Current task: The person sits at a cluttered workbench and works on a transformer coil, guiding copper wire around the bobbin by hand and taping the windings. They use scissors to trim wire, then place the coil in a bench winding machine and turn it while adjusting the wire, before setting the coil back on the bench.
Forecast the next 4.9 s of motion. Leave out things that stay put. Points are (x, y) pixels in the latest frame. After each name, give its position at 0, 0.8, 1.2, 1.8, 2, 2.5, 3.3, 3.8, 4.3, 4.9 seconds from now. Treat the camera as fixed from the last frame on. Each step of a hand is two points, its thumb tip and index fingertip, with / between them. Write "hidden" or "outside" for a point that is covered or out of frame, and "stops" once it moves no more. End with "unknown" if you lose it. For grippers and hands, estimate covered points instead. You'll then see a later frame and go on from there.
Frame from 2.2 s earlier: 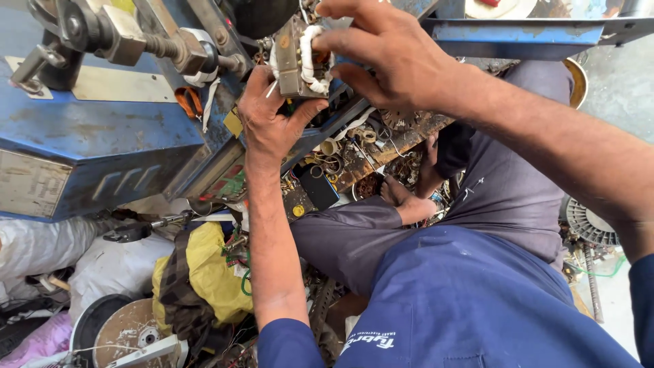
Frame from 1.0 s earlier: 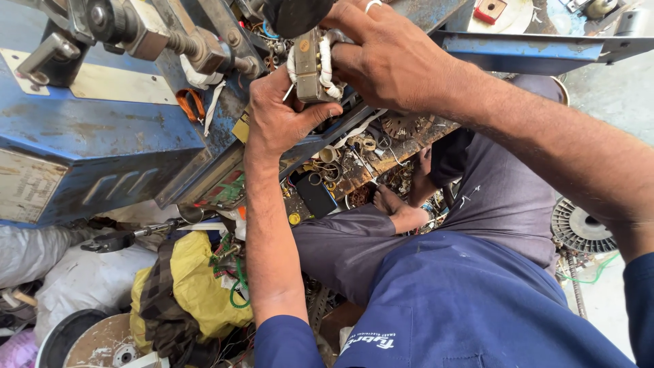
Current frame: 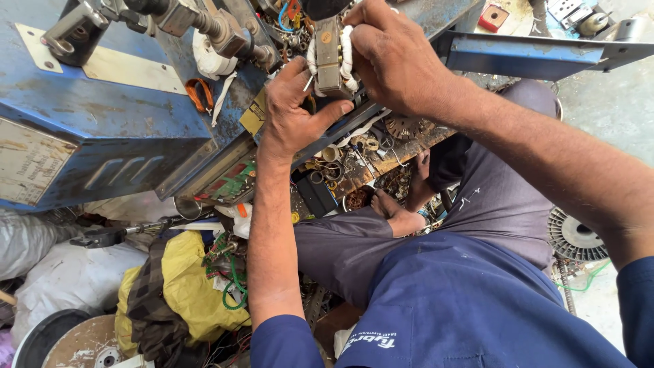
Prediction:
left hand: (355, 107)/(339, 79) (360, 106)/(345, 75) (362, 99)/(346, 70) (361, 98)/(345, 68) (360, 100)/(344, 69) (359, 99)/(344, 69) (366, 95)/(338, 61) (361, 96)/(340, 65) (357, 95)/(339, 65) (355, 97)/(338, 66)
right hand: (355, 60)/(363, 55) (365, 58)/outside (362, 38)/(359, 13) (389, 76)/(369, 51) (393, 62)/(368, 51) (386, 75)/(364, 58) (366, 68)/(359, 43) (364, 91)/(362, 52) (364, 87)/(363, 54) (361, 89)/(354, 53)

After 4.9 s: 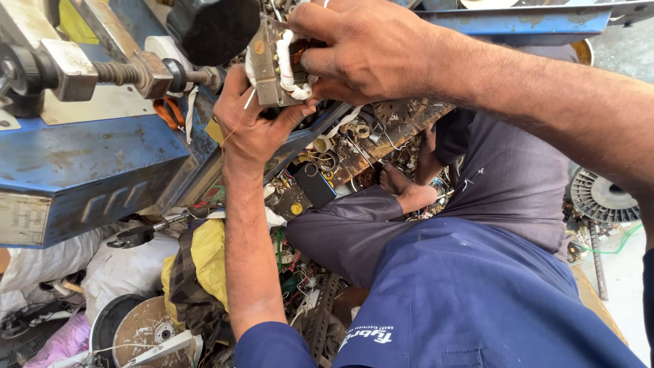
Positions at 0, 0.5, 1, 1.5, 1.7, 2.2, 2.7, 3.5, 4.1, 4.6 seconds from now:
metal core coil with white-taped windings: (279, 63) (278, 59) (297, 69) (299, 69) (296, 73) (294, 71) (294, 69) (288, 69) (287, 68) (289, 63)
left hand: (320, 108)/(296, 76) (318, 104)/(296, 80) (325, 119)/(306, 89) (324, 117)/(303, 88) (324, 119)/(305, 90) (329, 117)/(296, 81) (331, 118)/(303, 81) (317, 119)/(300, 85) (320, 123)/(299, 84) (323, 110)/(299, 79)
right hand: (324, 100)/(307, 63) (323, 97)/(319, 65) (344, 108)/(316, 74) (341, 102)/(337, 72) (341, 103)/(337, 75) (363, 85)/(333, 67) (346, 99)/(328, 77) (326, 78)/(314, 67) (322, 84)/(316, 68) (314, 58)/(293, 30)

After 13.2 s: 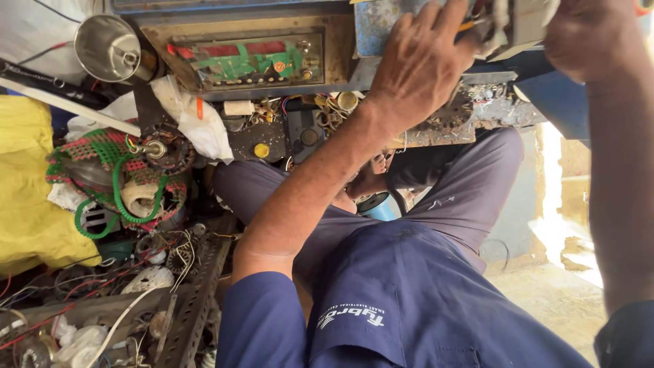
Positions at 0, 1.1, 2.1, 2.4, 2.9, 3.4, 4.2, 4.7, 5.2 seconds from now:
metal core coil with white-taped windings: (516, 25) (575, 42) (565, 55) (555, 49) (538, 55) (542, 45) (549, 46) (544, 61) (552, 71)
small yellow and green screwdriver: (466, 27) (498, 19) outside (491, 19) (480, 9) (489, 25) (490, 31) (491, 35) outside
left hand: (466, 45)/(470, 37) (530, 12)/outside (523, 33)/(552, 6) (516, 31)/outside (506, 40)/(533, 2) (521, 29)/outside (528, 14)/outside (518, 48)/(539, 19) (527, 44)/(567, 6)

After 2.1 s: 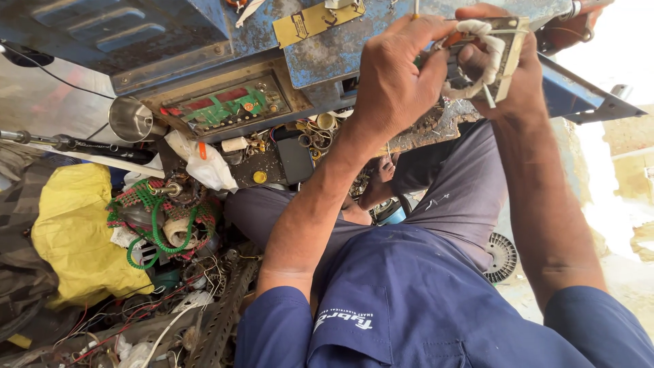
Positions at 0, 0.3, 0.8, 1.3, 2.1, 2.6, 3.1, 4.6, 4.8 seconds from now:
metal core coil with white-taped windings: (486, 57) (478, 53) (465, 61) (470, 52) (476, 51) (474, 65) (479, 73) stops
small yellow and green screwdriver: (416, 20) (411, 44) (401, 38) (407, 50) (409, 55) (411, 58) (417, 21) (413, 59) (416, 56)
left hand: (440, 49)/(452, 24) (437, 48)/(443, 18) (432, 56)/(443, 21) (438, 45)/(444, 13) (435, 35)/(443, 7) (439, 62)/(447, 36) (444, 58)/(459, 23) (441, 67)/(448, 49) (435, 65)/(448, 19)
right hand: (465, 56)/(467, 23) (461, 54)/(464, 20) (451, 60)/(452, 29) (455, 56)/(456, 37) (462, 37)/(460, 24) (468, 64)/(467, 36) (458, 73)/(458, 30) (469, 71)/(467, 37) (464, 69)/(463, 39)

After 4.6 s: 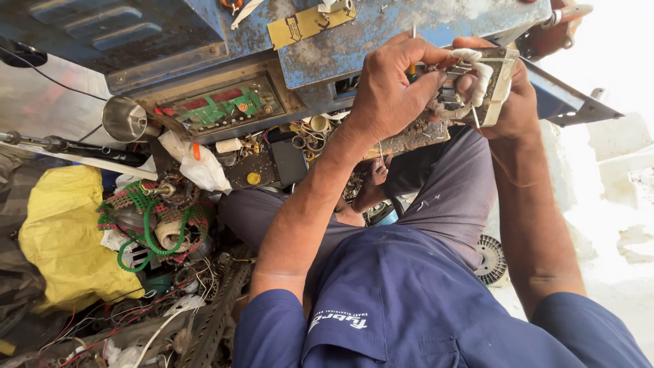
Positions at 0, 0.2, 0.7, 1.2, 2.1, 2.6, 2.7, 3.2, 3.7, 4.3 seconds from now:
metal core coil with white-taped windings: (476, 85) (475, 84) (479, 84) (475, 56) (442, 16) (436, 1) stops
small yellow and green screwdriver: (413, 65) (417, 62) (419, 62) (413, 43) (337, 45) stops
yellow insulation paper strip: (311, 24) (311, 24) (311, 24) (311, 24) (311, 24) (311, 24) (313, 15) (299, 28) (308, 24) (365, 62)
orange-handled scissors: outside outside outside outside outside outside outside outside (564, 45) (326, 142)
left hand: (439, 73)/(446, 56) (434, 71)/(447, 28) (444, 72)/(457, 49) (443, 50)/(457, 25) (286, 34)/(288, 23) (295, 33)/(276, 22) (286, 31)/(275, 22) (260, 44)/(261, 49) (266, 58)/(263, 47) (317, 85)/(315, 70)
right hand: (465, 78)/(464, 45) (460, 76)/(460, 47) (465, 79)/(459, 50) (462, 54)/(460, 29) (456, 24)/outside outside outside outside (523, 103)/(533, 70) (364, 163)/(339, 116)

